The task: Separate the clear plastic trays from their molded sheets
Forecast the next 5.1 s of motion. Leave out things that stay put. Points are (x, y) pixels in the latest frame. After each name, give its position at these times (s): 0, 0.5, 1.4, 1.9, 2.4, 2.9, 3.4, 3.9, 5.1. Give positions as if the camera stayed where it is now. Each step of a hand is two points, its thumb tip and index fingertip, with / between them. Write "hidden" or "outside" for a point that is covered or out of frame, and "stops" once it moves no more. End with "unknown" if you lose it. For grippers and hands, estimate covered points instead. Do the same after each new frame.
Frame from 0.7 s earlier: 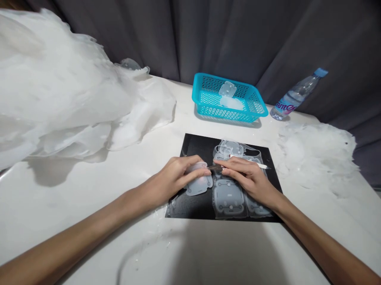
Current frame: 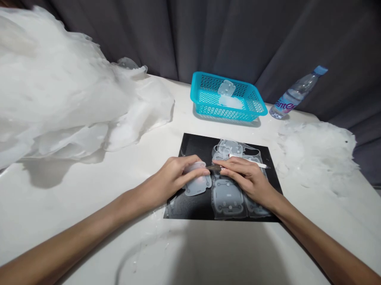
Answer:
clear plastic tray: (196, 178) (196, 178) (196, 179) (196, 178) (196, 179) (195, 179) (196, 179) (195, 180) (226, 83)
pink thread snips: (218, 169) (219, 167) (218, 168) (218, 168) (220, 167) (222, 166) (231, 159) (265, 141) (264, 140)
white craft knife: (249, 162) (249, 162) (249, 162) (249, 162) (249, 162) (249, 162) (249, 162) (249, 162) (253, 155)
left hand: (209, 170)/(197, 178) (210, 170)/(201, 177) (208, 171)/(202, 177) (208, 170)/(202, 177) (209, 170)/(201, 177) (208, 171)/(203, 177) (205, 165)/(199, 177) (206, 168)/(199, 178) (242, 88)/(235, 83)
right hand: (223, 171)/(211, 162) (225, 169)/(213, 161) (224, 171)/(211, 162) (223, 171)/(211, 163) (225, 168)/(213, 161) (226, 169)/(214, 162) (232, 165)/(223, 150) (263, 139)/(262, 135) (246, 159)/(250, 161)

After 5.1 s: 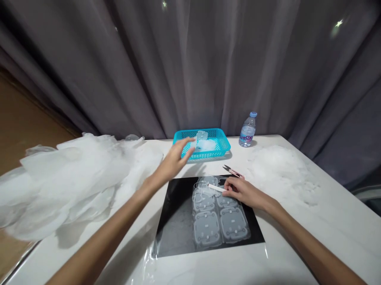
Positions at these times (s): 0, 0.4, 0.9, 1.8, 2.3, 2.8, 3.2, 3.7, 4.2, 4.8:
clear plastic tray: (192, 144) (202, 146) (202, 146) hidden hidden hidden hidden hidden hidden hidden
white craft knife: (219, 189) (236, 174) (228, 186) (233, 187) (235, 194) (227, 212) (221, 220) (218, 223) (217, 224) (220, 217)
left hand: (196, 150)/(196, 144) (216, 216)/(211, 188) (212, 186)/(209, 182) (207, 183)/(203, 180) (201, 178)/(201, 179) (208, 219)/(208, 205) (210, 218)/(208, 205) (208, 222)/(208, 205) (208, 223)/(207, 205) (209, 223)/(208, 202)
right hand: (222, 192)/(227, 193) (232, 172)/(237, 174) (222, 186)/(227, 190) (221, 187)/(221, 190) (217, 199)/(217, 201) (213, 209)/(213, 210) (209, 212)/(210, 216) stops

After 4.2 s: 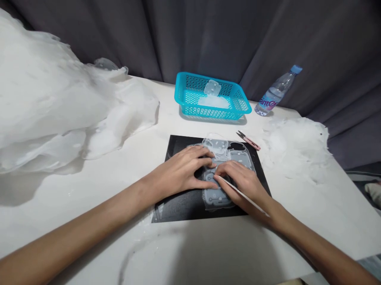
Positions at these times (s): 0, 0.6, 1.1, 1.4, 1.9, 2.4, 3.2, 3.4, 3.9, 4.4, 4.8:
white craft knife: (242, 195) (246, 188) (252, 190) (248, 184) (252, 183) (251, 180) (257, 178) (253, 179) (257, 180) (253, 178) (248, 182)
left hand: (216, 189)/(214, 169) (217, 189)/(215, 166) (217, 188)/(212, 167) (218, 187)/(213, 165) stops
right hand: (218, 176)/(217, 181) (220, 177)/(220, 179) (224, 179)/(221, 179) (223, 177)/(221, 179) (228, 178)/(224, 179) (228, 176)/(223, 177) (232, 176)/(229, 177) (230, 176)/(226, 177) (235, 176)/(230, 177) (232, 176)/(228, 176) (227, 178)/(223, 177)

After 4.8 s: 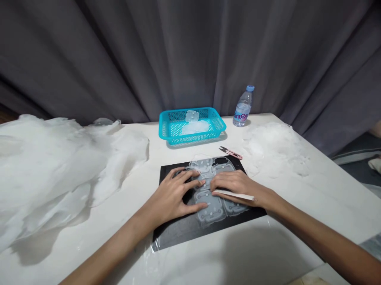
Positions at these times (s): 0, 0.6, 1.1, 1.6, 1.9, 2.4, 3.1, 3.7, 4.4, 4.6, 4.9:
clear plastic tray: (203, 185) (203, 185) (203, 185) (203, 185) (202, 184) (207, 175) (200, 182) (211, 176) (193, 182) (195, 184) (195, 186)
molded sheet of clear trays: (218, 187) (218, 187) (218, 187) (217, 189) (217, 189) (219, 188) (216, 192) stops
white craft knife: (234, 195) (236, 195) (230, 200) (230, 202) (230, 199) (241, 177) (219, 209) (227, 188) (226, 180) (223, 182) (223, 177)
left hand: (206, 206)/(204, 183) (206, 206)/(204, 183) (206, 204)/(204, 181) (202, 188)/(196, 192) (205, 191)/(200, 198) (204, 189)/(202, 193) (199, 183)/(200, 198) (208, 190)/(197, 182) (208, 190)/(205, 185) (210, 193)/(206, 186) (211, 197)/(207, 186)
right hand: (214, 196)/(213, 195) (216, 195)/(216, 196) (207, 195)/(201, 185) (207, 191)/(204, 187) (208, 190)/(207, 189) (215, 176)/(215, 179) (205, 182)/(205, 187) (212, 171)/(214, 173) (214, 182)/(216, 167) (214, 187)/(215, 179) (212, 182)/(211, 168)

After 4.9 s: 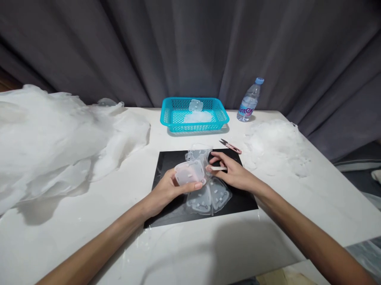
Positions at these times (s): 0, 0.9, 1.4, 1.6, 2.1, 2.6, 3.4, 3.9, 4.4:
clear plastic tray: (189, 173) (191, 175) (191, 179) (192, 180) (197, 192) (192, 188) (195, 184) stops
white craft knife: (218, 169) (231, 167) (227, 174) (229, 170) (218, 178) (236, 164) (216, 180) (224, 165) (229, 196)
left hand: (203, 185)/(201, 175) (206, 183)/(201, 182) (207, 185)/(201, 189) (203, 177)/(202, 184) (210, 185)/(208, 190) (205, 180)/(203, 189) (202, 186)/(204, 190) (199, 185)/(202, 182) (199, 187)/(202, 181)
right hand: (206, 172)/(207, 159) (208, 180)/(211, 168) (210, 176)/(213, 175) (208, 176)/(213, 178) (209, 174)/(212, 176) (217, 165)/(218, 154) (203, 177)/(206, 181) (214, 156)/(212, 152) (209, 182)/(207, 180)

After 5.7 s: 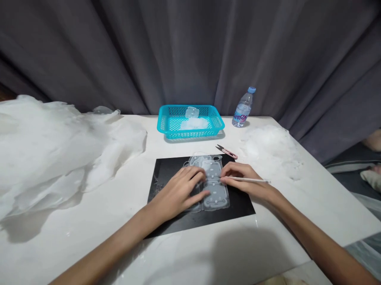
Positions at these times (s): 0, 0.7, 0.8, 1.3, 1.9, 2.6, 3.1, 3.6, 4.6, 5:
clear plastic tray: (214, 171) (214, 171) (214, 171) (214, 171) (214, 171) (214, 171) (214, 171) (216, 169) (206, 176) (212, 189)
molded sheet of clear trays: (203, 181) (205, 182) (205, 182) (205, 182) (205, 182) (205, 182) (203, 180) (208, 182) (208, 188) (210, 176)
white craft knife: (245, 180) (239, 186) (239, 186) (238, 189) (239, 185) (244, 183) (237, 191) (240, 180) (235, 194) (230, 187)
left hand: (207, 193)/(206, 185) (218, 195)/(215, 175) (218, 195)/(214, 175) (219, 196)/(214, 175) (218, 195)/(214, 173) (217, 194)/(214, 172) (216, 190)/(202, 172) (216, 186)/(205, 193) (217, 178)/(214, 179) (226, 186)/(222, 191)
right hand: (221, 179)/(223, 181) (219, 184)/(218, 185) (218, 184)/(217, 184) (219, 184)/(216, 185) (220, 184)/(217, 185) (225, 182)/(222, 184) (214, 182)/(210, 178) (224, 162)/(222, 166) (222, 179)/(220, 182) (222, 179)/(222, 181)

